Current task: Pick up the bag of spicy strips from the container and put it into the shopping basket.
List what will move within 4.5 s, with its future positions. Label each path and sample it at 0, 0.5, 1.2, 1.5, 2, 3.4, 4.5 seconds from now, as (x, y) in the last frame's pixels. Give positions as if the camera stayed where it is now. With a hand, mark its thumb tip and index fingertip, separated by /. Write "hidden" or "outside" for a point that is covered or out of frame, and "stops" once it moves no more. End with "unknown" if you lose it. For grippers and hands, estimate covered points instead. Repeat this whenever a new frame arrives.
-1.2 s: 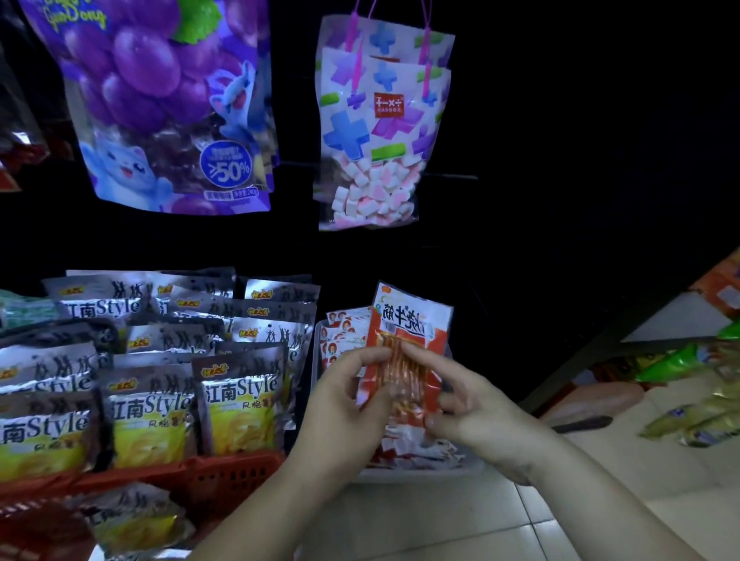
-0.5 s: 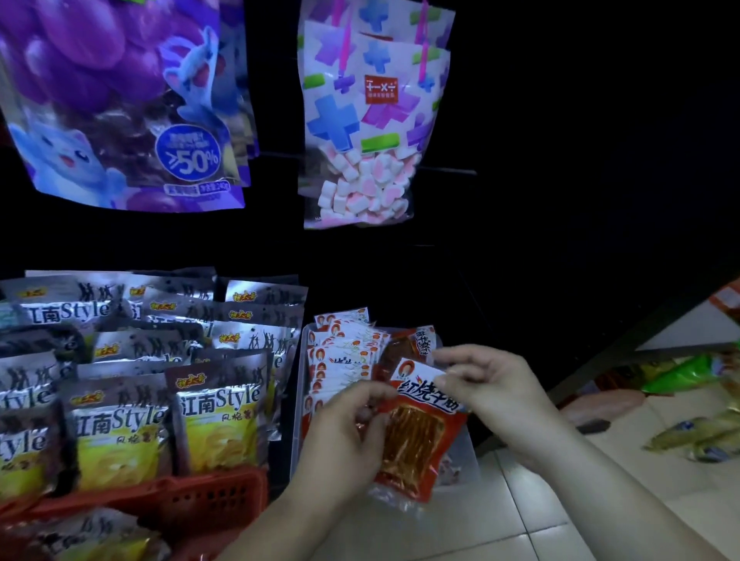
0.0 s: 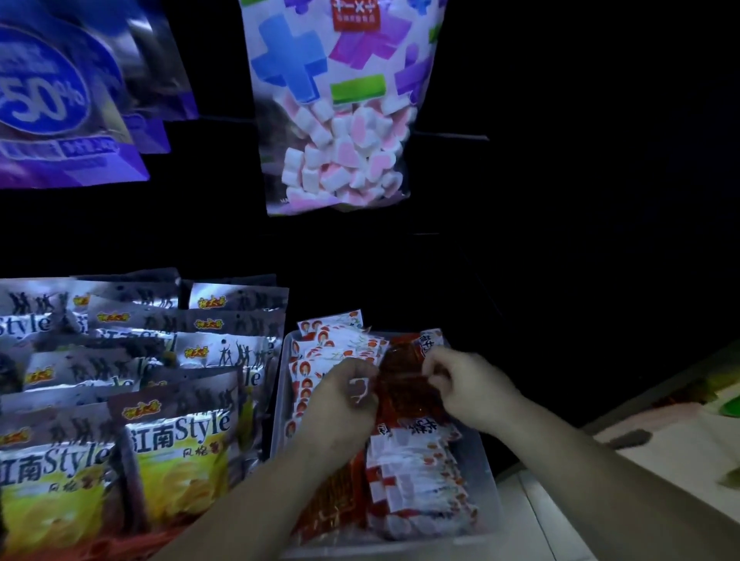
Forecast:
red spicy strips packet: (410, 348) (407, 351) (428, 387) (374, 479) (284, 540) (383, 468) (409, 394)
left hand: (369, 394)/(381, 375) (365, 390)/(376, 371) (403, 385)/(386, 288) (331, 479)/(289, 348) outside/(192, 438) outside/(390, 487) (382, 467)/(404, 400)
right hand: (440, 377)/(434, 378) (426, 346)/(432, 339) (420, 304)/(419, 300) (400, 420)/(443, 310) outside/(344, 431) (365, 448)/(367, 431) (437, 428)/(413, 386)

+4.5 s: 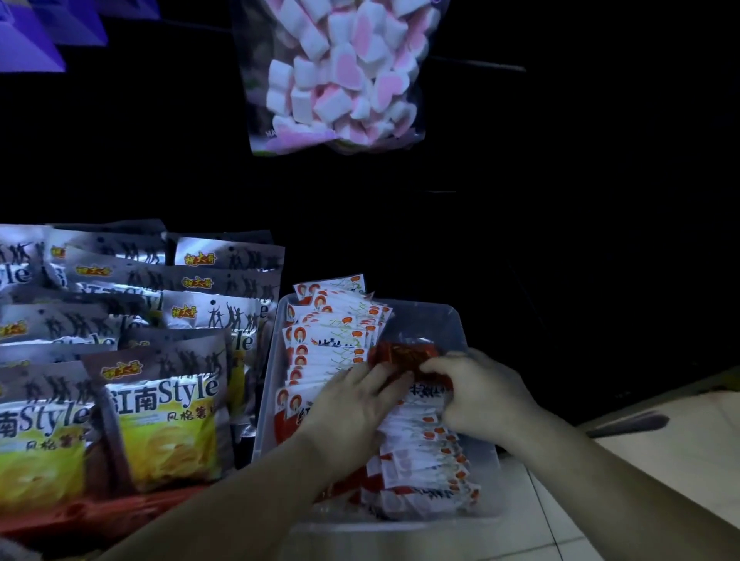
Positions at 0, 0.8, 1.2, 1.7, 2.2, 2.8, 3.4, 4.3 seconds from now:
red spicy strips packet: (413, 368) (402, 334) hidden hidden hidden hidden hidden hidden
stack of red spicy strips packets: (419, 457) (420, 454) (418, 415) (411, 358) (412, 376) (421, 406) (411, 363) (411, 384)
left hand: (380, 442)/(407, 374) (413, 495)/(415, 432) (399, 430)/(412, 428) (392, 334)/(392, 314) (405, 498)/(416, 474) (395, 394)/(405, 395) (385, 387)/(376, 347) (394, 475)/(373, 380)
right hand: (442, 405)/(418, 359) (423, 319)/(434, 306) (429, 378)/(413, 333) (420, 346)/(438, 307) (446, 409)/(419, 374) (420, 465)/(426, 379) (411, 386)/(414, 337) (410, 399)/(395, 326)

